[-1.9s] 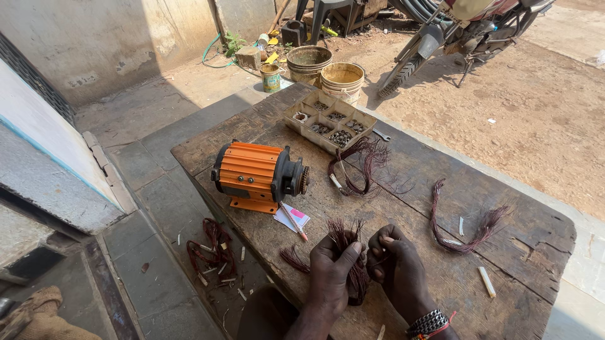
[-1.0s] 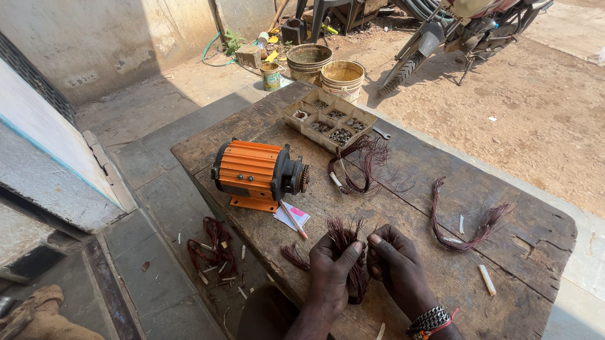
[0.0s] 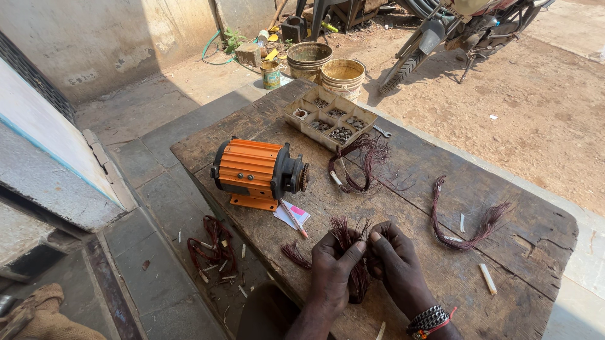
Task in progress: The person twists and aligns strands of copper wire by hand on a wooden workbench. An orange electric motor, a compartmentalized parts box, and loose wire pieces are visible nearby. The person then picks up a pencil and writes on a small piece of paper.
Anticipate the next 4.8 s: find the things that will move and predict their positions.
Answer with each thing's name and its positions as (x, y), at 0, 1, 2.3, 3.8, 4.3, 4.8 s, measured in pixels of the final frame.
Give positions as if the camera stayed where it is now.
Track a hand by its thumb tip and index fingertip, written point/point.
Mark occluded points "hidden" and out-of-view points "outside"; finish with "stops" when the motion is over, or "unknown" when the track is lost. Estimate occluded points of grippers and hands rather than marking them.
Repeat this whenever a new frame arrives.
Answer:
right hand: (375, 233)/(371, 239) (377, 235)/(373, 240) (366, 260)/(367, 263) (362, 259)/(360, 260) (375, 250)/(374, 255) (362, 250)/(363, 254)

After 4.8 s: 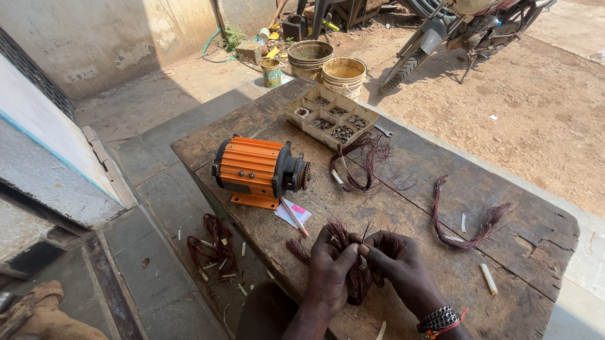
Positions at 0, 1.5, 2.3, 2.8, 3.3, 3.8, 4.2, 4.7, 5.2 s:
left hand: (357, 246)/(352, 237) (356, 243)/(359, 240) (356, 244)/(360, 241) (356, 245)/(360, 241) (356, 246)/(361, 242) (360, 247)/(365, 244) (356, 242)/(357, 237) (360, 246)/(363, 240) (359, 244)/(363, 240)
right hand: (363, 249)/(364, 253) (368, 246)/(372, 225) (368, 244)/(375, 225) (367, 246)/(374, 223) (368, 247)/(375, 223) (368, 245)/(368, 234) (382, 232)/(375, 241) (371, 241)/(366, 218) (371, 242)/(373, 228)

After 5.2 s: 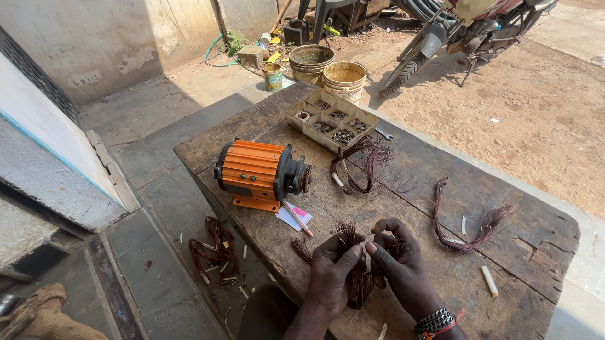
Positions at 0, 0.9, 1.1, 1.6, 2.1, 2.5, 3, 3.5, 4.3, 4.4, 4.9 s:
right hand: (370, 245)/(373, 231) (370, 241)/(366, 225) (370, 243)/(370, 236) (379, 241)/(383, 240) (372, 242)/(368, 226) (367, 247)/(366, 228) (365, 256)/(366, 222) (368, 248)/(385, 253) (371, 248)/(373, 247) (367, 248)/(372, 247) (369, 250)/(370, 235)

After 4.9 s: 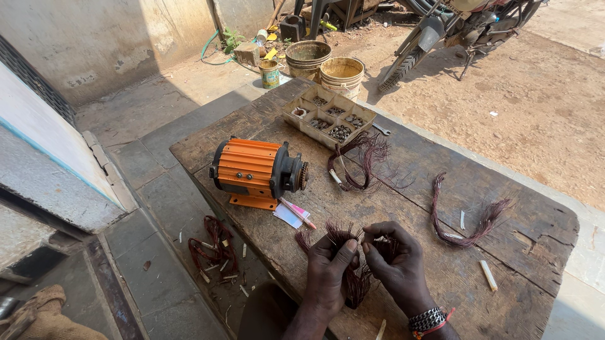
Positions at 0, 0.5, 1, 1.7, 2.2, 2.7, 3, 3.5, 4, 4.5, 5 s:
right hand: (366, 246)/(367, 231) (365, 245)/(368, 234) (364, 245)/(371, 244) (365, 247)/(369, 235) (363, 245)/(371, 240) (363, 246)/(370, 238) (362, 246)/(366, 231) (363, 246)/(366, 234) (362, 246)/(369, 240) (364, 243)/(364, 242) (366, 243)/(371, 237)

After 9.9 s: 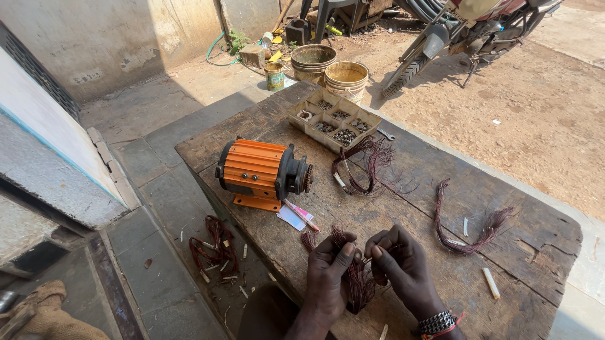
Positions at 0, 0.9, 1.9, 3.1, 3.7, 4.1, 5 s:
left hand: (351, 245)/(355, 241) (364, 252)/(361, 246) (365, 253)/(356, 247) (369, 256)/(355, 249) (365, 254)/(354, 249) stops
right hand: (377, 249)/(382, 251) (373, 249)/(373, 247) (377, 248)/(377, 250) (379, 249)/(377, 252) (376, 250)/(375, 250) (376, 249)/(375, 252) (385, 259)/(391, 256)

